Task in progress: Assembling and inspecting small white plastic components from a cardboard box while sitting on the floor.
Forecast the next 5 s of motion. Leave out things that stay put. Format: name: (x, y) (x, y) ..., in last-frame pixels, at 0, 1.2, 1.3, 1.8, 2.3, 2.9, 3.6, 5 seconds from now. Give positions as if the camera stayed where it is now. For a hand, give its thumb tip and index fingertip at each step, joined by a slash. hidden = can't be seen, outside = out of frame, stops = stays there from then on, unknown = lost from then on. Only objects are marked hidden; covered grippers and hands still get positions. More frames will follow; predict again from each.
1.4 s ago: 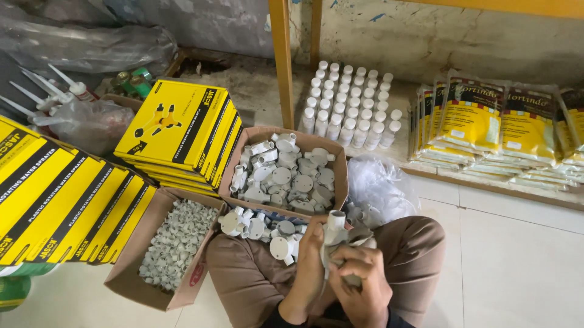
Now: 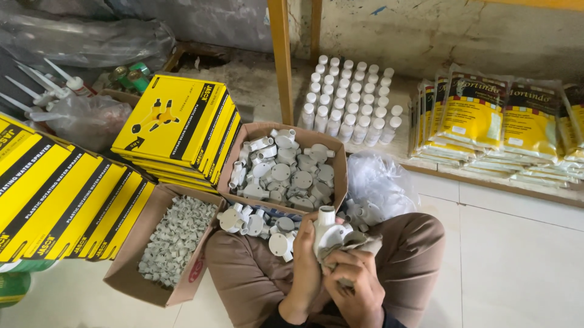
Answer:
white plastic round junction box: (330, 239) (337, 250) (337, 252) (333, 247) (330, 244) (320, 233) (334, 234) (338, 255)
gray-beige wiping cloth: (357, 248) (373, 245) (372, 244) (373, 242) (369, 222) (341, 256) (386, 232) (356, 273)
left hand: (306, 225)/(337, 222) (348, 251)/(339, 238) (340, 246)/(338, 239) (339, 285)/(335, 255) (335, 258)/(311, 236) (319, 242)/(308, 224) (352, 240)/(339, 220) (336, 242)/(332, 228)
right hand: (326, 265)/(334, 276) (360, 237)/(367, 244) (358, 233)/(366, 237) (358, 232)/(369, 244) (356, 239)/(357, 246) (352, 223)/(352, 219) (422, 233)/(415, 217) (357, 235)/(349, 229)

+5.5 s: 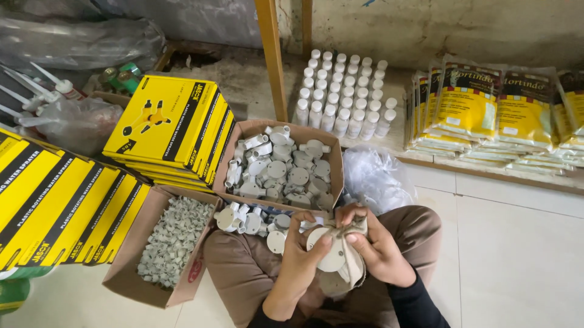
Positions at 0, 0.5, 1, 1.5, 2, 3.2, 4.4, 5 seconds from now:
white plastic round junction box: (327, 250) (331, 247) (314, 247) (317, 248) (315, 245) (314, 222) (325, 234) (325, 233)
gray-beige wiping cloth: (349, 255) (352, 238) (334, 240) (342, 239) (339, 238) (337, 246) (361, 236) (360, 233)
left hand: (327, 237)/(316, 225) (318, 222)/(336, 219) (305, 228)/(319, 222) (299, 243)/(309, 226) (300, 240)/(316, 219) (312, 231)/(300, 206) (333, 244)/(321, 221) (329, 236)/(322, 220)
right hand: (351, 234)/(344, 225) (350, 230)/(351, 216) (325, 248)/(331, 243) (333, 226)/(345, 221) (327, 231)/(342, 232) (327, 238)/(337, 239) (359, 231)/(364, 226) (358, 228)/(368, 232)

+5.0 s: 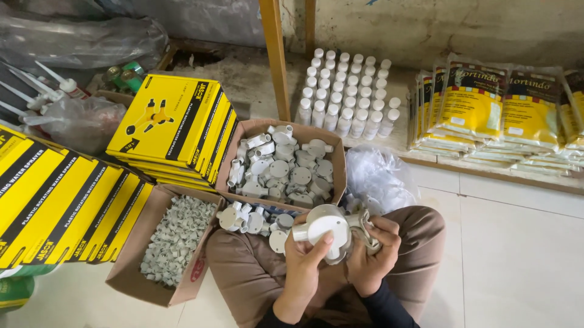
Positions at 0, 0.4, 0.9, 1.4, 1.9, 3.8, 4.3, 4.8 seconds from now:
white plastic round junction box: (326, 233) (337, 243) (314, 209) (318, 216) (316, 230) hidden hidden hidden
gray-beige wiping cloth: (361, 233) (374, 231) (351, 237) (338, 243) (328, 270) (320, 221) (317, 204) (321, 227)
left hand: (330, 236)/(323, 220) (346, 252)/(339, 230) (307, 217)/(298, 202) (317, 231)/(299, 217) (311, 233)/(304, 228) (315, 183)/(317, 184) (309, 174)/(313, 176) (319, 181)/(313, 169)
right hand: (360, 229)/(369, 233) (369, 212)/(375, 218) (353, 239)/(360, 232) (336, 225)/(332, 220) (328, 244)/(317, 238) (324, 204)/(321, 182) (317, 181)/(312, 188) (323, 198)/(322, 181)

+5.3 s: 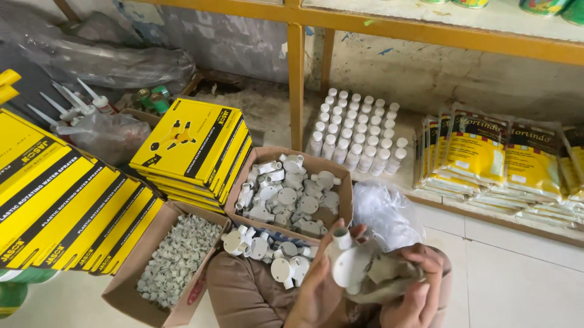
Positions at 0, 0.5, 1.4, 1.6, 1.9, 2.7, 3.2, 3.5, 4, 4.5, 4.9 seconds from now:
white plastic round junction box: (352, 264) (333, 251) (338, 268) (336, 260) (339, 263) (338, 261) (345, 252) (344, 263) (338, 254) (340, 264) (337, 255)
gray-beige wiping cloth: (386, 277) (338, 272) (367, 264) (354, 269) (353, 266) (356, 263) (349, 275) (362, 275) (359, 265) (361, 272) (348, 281)
left hand: (322, 257)/(345, 221) (307, 246)/(320, 224) (315, 255)/(328, 234) (309, 251)/(318, 228) (321, 257)/(330, 240) (319, 257)/(329, 236) (320, 245)/(329, 227) (327, 251)/(339, 231) (330, 257)/(328, 223) (340, 264)/(334, 233) (320, 247)/(324, 226)
right hand: (417, 276)/(400, 255) (331, 297)/(323, 285) (354, 256)/(363, 258) (343, 270)/(352, 273) (336, 270)/(345, 274) (346, 259)/(354, 265) (338, 276)/(345, 282) (357, 270)/(367, 274) (358, 274)/(361, 285) (363, 273)/(365, 282) (350, 291)/(349, 298)

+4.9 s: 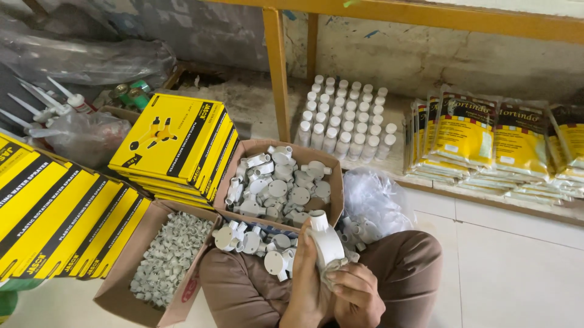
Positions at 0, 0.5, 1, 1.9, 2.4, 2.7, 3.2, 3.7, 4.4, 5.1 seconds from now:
white plastic round junction box: (327, 246) (343, 267) (335, 261) (317, 261) (316, 261) (317, 263) (314, 262) (315, 257) (324, 255) (325, 257)
gray-beige wiping cloth: (337, 272) (354, 301) (375, 258) (330, 244) (344, 256) (349, 243) (337, 258) (327, 270) (335, 263) (341, 251)
left hand: (308, 239)/(312, 217) (325, 260)/(325, 227) (341, 276)/(325, 246) (319, 270)/(295, 234) (315, 258)/(289, 231) (304, 273)/(303, 228) (310, 276)/(324, 247) (300, 274)/(312, 242) (303, 283)/(307, 235) (302, 258)/(326, 233)
right hand: (339, 283)/(338, 290) (353, 299)/(361, 305) (343, 280)/(350, 280) (344, 265)/(332, 232) (345, 275)/(344, 250) (343, 258)/(345, 252) (329, 264)/(334, 258) (316, 281)/(316, 287) (313, 279)/(327, 274) (337, 254)/(335, 256)

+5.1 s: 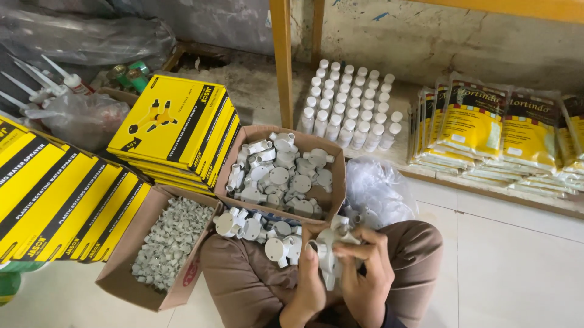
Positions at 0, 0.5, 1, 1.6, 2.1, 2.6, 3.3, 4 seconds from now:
white plastic round junction box: (329, 249) (308, 237) (318, 246) (322, 247) (318, 234) (322, 236) (316, 245) (313, 231)
gray-beige wiping cloth: (346, 243) (328, 254) (335, 241) (339, 242) (328, 240) (338, 249) (334, 241) (337, 244)
left hand: (307, 249)/(330, 224) (281, 263)/(298, 217) (302, 231)/(317, 229) (305, 228)/(322, 229) (303, 228)/(324, 223) (304, 226)/(327, 223) (298, 235)/(322, 212) (303, 231)/(294, 196)
right hand: (342, 246)/(340, 248) (327, 258)/(327, 252) (337, 249)/(323, 257) (349, 244)/(335, 249) (335, 257)/(329, 262) (347, 256)/(340, 271) (327, 244)/(332, 239) (336, 248)/(344, 239)

